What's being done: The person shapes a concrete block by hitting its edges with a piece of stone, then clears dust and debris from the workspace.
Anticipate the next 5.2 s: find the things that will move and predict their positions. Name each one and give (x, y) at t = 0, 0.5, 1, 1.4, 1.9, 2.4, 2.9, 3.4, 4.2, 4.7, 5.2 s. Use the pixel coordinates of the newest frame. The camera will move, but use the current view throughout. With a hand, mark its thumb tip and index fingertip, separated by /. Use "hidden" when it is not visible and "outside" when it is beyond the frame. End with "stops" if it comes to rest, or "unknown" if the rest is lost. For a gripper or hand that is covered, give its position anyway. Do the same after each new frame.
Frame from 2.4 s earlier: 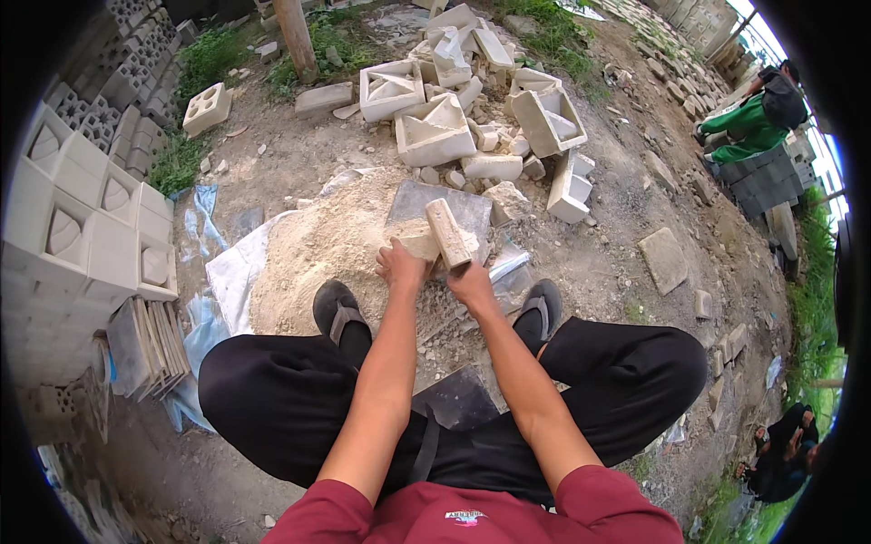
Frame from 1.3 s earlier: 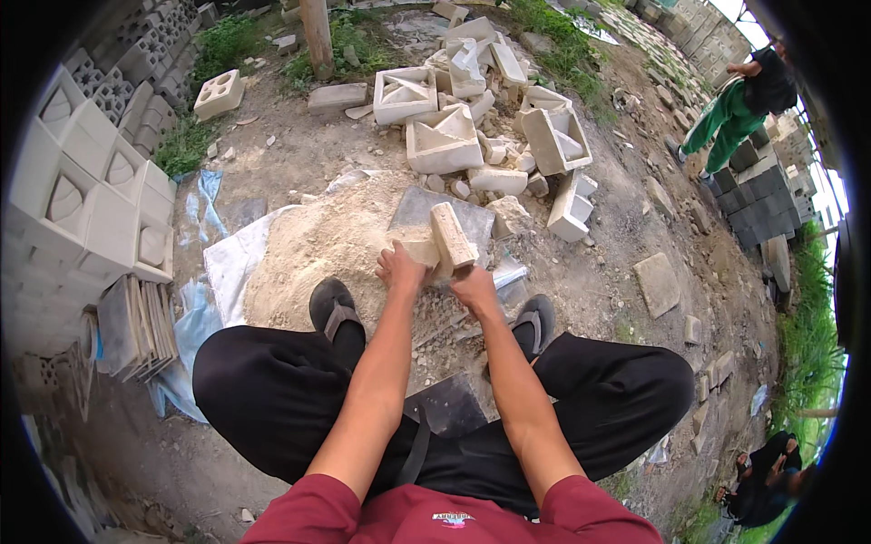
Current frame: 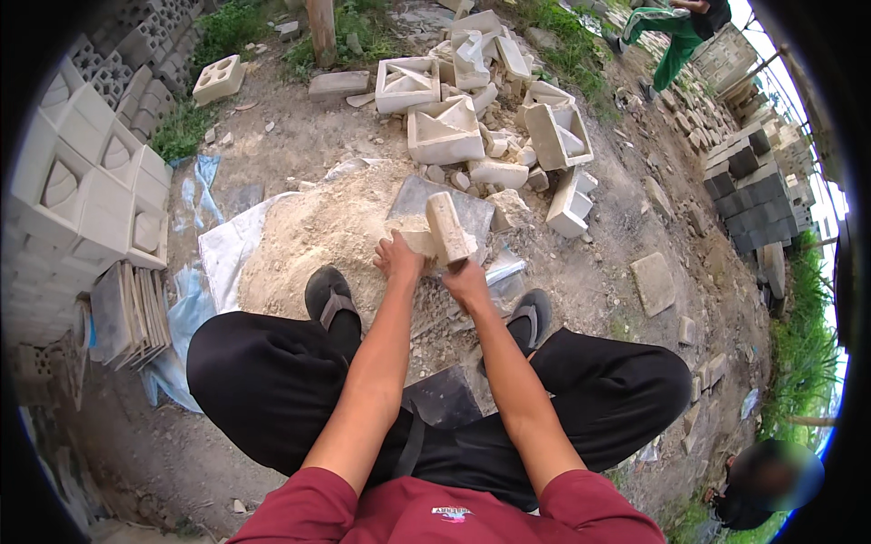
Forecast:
block-headed wooden mallet: (446, 228) (449, 231) (449, 231) (457, 218) (451, 222) (451, 227) (446, 230) (446, 236) (462, 202) (443, 203) (439, 203)
beige concrete block piece: (416, 243) (418, 242) (417, 242) (419, 242) (418, 241) (416, 241) (416, 241) (415, 242) (410, 242) (406, 245) (401, 253)
left hand: (423, 257)/(390, 231) (424, 256)/(394, 231) (423, 255)/(394, 228) (421, 257)/(392, 230) (423, 256)/(393, 229) (422, 256)/(392, 229) (421, 257)/(393, 229) (423, 257)/(393, 229) (416, 257)/(388, 230) (424, 264)/(386, 231) (418, 274)/(381, 240)
right hand: (448, 267)/(461, 258) (448, 270)/(459, 262) (445, 269)/(458, 260) (447, 262)/(460, 253) (447, 265)/(461, 257) (448, 266)/(460, 259) (446, 268)/(455, 258) (446, 274)/(456, 266) (448, 253)/(460, 248) (442, 255)/(458, 247) (430, 254)/(446, 245)

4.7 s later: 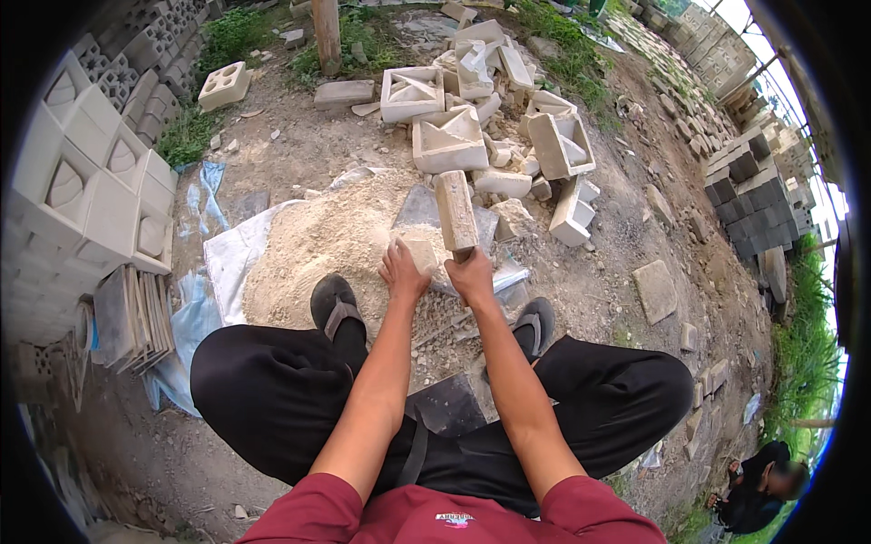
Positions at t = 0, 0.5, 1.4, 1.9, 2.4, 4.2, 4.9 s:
block-headed wooden mallet: (456, 212) (451, 212) (455, 210) (443, 216) (459, 220) (487, 237) (456, 230)
beige concrete block piece: (418, 253) (413, 260) (412, 257) (412, 257) (417, 257) (349, 244) (335, 256)
left hand: (435, 271)/(399, 238) (430, 282)/(394, 247) (424, 281)/(391, 248) (425, 279)/(391, 245) (425, 278)/(396, 246) (372, 250)/(324, 253) (357, 259)/(310, 262)
right hand: (453, 263)/(469, 255) (442, 262)/(457, 254) (448, 260)/(463, 255) (438, 266)/(457, 260) (451, 269)/(469, 261) (467, 278)/(488, 277) (441, 273)/(464, 268)

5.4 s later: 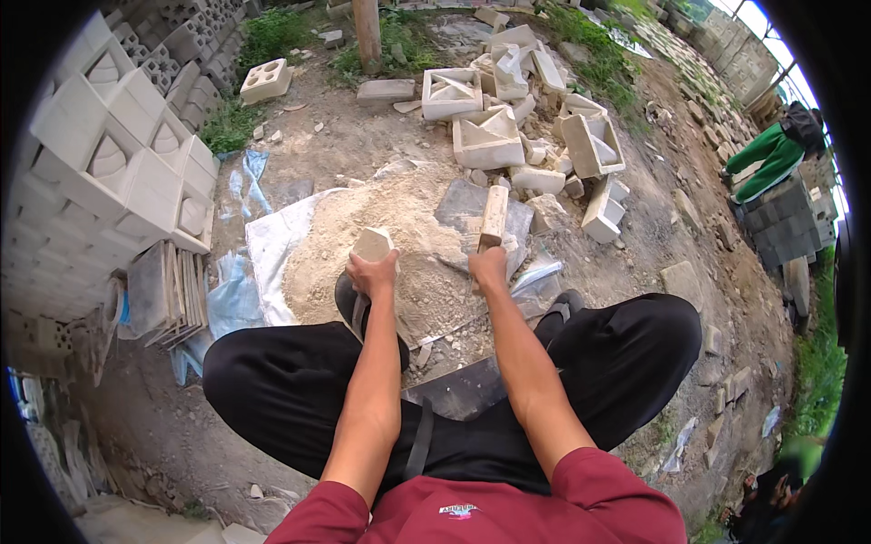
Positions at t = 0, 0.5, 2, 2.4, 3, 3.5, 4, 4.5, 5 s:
block-headed wooden mallet: (494, 216) (502, 224) (500, 238) (501, 211) (497, 221) (493, 225) (491, 232) (493, 234) (519, 237)
beige concrete block piece: (372, 246) (387, 236) (451, 242) stops
left hand: (396, 252)/(349, 252) (411, 245)/(364, 241) (450, 263)/(453, 223) (467, 271)/(461, 232) (469, 273)/(466, 231) (468, 273)/(465, 232) (467, 273)/(462, 231) (469, 274)/(465, 232) (462, 269)/(459, 229)
right hand: (472, 257)/(489, 256) (481, 262)/(500, 261) (488, 279)/(494, 285) (488, 253)/(500, 248) (486, 261)/(499, 256) (483, 264)/(494, 262) (481, 268)/(493, 265) (481, 271)/(495, 272) (500, 271)/(512, 277)

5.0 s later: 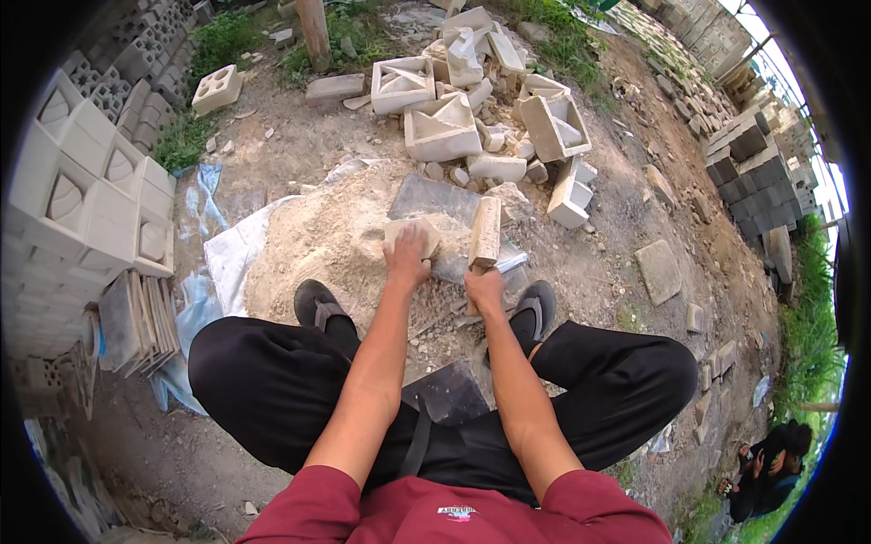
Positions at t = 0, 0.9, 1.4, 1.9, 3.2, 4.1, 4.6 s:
block-headed wooden mallet: (486, 231) (450, 226) (447, 220) (442, 212) (452, 223) (449, 225) (444, 234)
left hand: (428, 269)/(422, 226) (421, 267)/(402, 224) stops
right hand: (468, 268)/(482, 273) (444, 268)/(458, 265) (440, 267)/(453, 261) (440, 258)/(456, 251) (445, 266)/(457, 259) (444, 267)/(453, 262) (442, 275)/(455, 266)

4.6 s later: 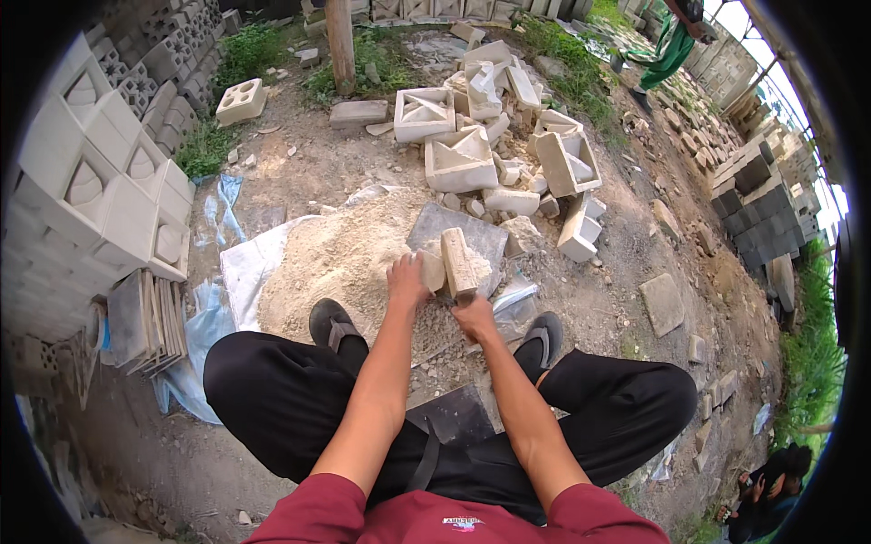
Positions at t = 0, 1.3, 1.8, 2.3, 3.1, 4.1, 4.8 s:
block-headed wooden mallet: (459, 262) (487, 264) (481, 262) (469, 253) (470, 243) stops
beige concrete block piece: (427, 271) (438, 242) (431, 272) stops
left hand: (427, 291)/(418, 250) (430, 251)/(436, 238) (436, 296)/(424, 257) (442, 297)/(423, 256) (440, 295)/(420, 259) (442, 294)/(427, 259) (438, 294)/(433, 267)

